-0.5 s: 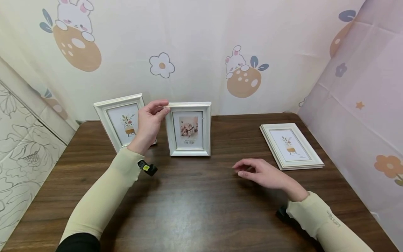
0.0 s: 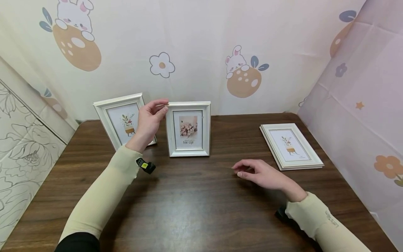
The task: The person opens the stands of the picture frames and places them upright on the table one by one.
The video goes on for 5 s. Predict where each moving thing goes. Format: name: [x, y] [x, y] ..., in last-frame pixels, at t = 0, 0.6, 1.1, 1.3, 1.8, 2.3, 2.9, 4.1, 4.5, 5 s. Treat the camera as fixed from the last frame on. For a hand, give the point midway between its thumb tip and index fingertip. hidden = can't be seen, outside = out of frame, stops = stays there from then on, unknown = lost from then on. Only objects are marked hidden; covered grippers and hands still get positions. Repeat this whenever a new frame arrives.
left hand: [174, 104] [174, 108] [168, 110] [166, 112] [169, 125] [183, 146] [184, 164] [169, 162] [173, 166] [177, 169]
right hand: [242, 172] [243, 171] [246, 168] [250, 163] [264, 151] [283, 139] [299, 129] [302, 126] [301, 128] [299, 125]

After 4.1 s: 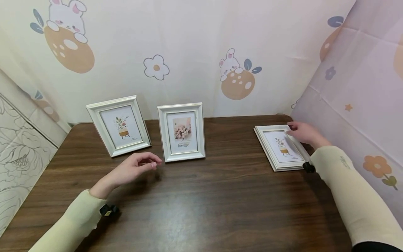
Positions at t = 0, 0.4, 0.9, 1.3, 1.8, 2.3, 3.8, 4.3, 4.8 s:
left hand: [164, 164] [167, 168] [172, 172] [173, 172] [174, 173] [173, 172] [155, 158] [164, 163] [170, 170]

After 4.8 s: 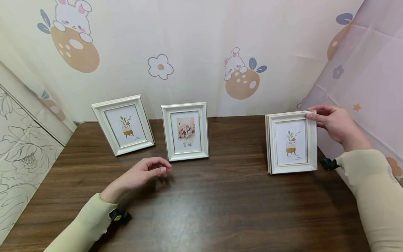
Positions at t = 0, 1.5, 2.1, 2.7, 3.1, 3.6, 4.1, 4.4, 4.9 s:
white picture frame with potted plant print: [291, 143] [271, 146] [260, 154] [249, 161] [248, 168] [252, 173] [256, 169] stops
left hand: [174, 170] [169, 159] [173, 156] [196, 160] [217, 167] [234, 192] [234, 194] [233, 191] [225, 184]
right hand: [313, 113] [306, 114] [293, 120] [281, 125] [279, 130] [285, 136] [291, 132] [294, 132] [294, 134]

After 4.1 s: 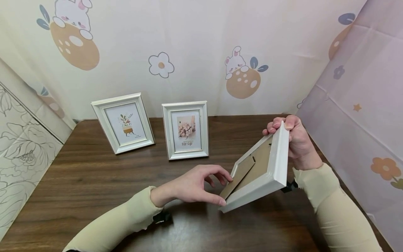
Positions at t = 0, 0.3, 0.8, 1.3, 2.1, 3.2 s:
white picture frame with potted plant print: [257, 169] [258, 168] [259, 170] [262, 169] [261, 160] [264, 132]
left hand: [235, 193] [233, 190] [225, 183] [223, 178] [211, 174] [187, 166]
right hand: [293, 132] [295, 133] [295, 135] [297, 134] [293, 127] [300, 110]

